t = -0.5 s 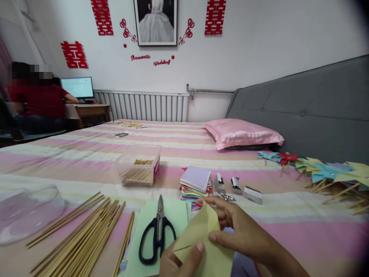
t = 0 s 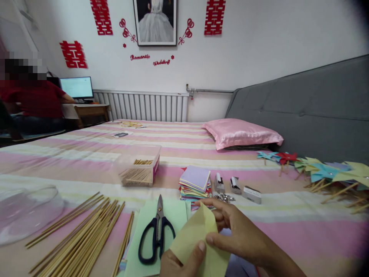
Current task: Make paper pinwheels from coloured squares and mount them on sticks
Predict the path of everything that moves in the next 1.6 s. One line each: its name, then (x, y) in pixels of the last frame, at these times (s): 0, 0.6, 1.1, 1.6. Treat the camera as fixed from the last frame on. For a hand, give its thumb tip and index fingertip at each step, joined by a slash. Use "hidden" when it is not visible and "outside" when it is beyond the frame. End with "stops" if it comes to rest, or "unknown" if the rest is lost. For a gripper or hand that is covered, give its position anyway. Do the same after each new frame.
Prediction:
yellow paper square: (203, 242) (184, 239) (179, 237) (180, 237)
right hand: (208, 240)/(196, 203) (210, 225)/(202, 200) (208, 264)/(192, 254) (196, 256)/(194, 253)

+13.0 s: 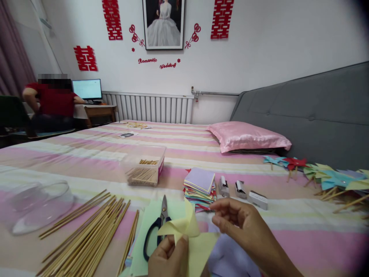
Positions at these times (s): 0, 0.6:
right hand: (210, 219)/(207, 213) (199, 264)/(193, 259)

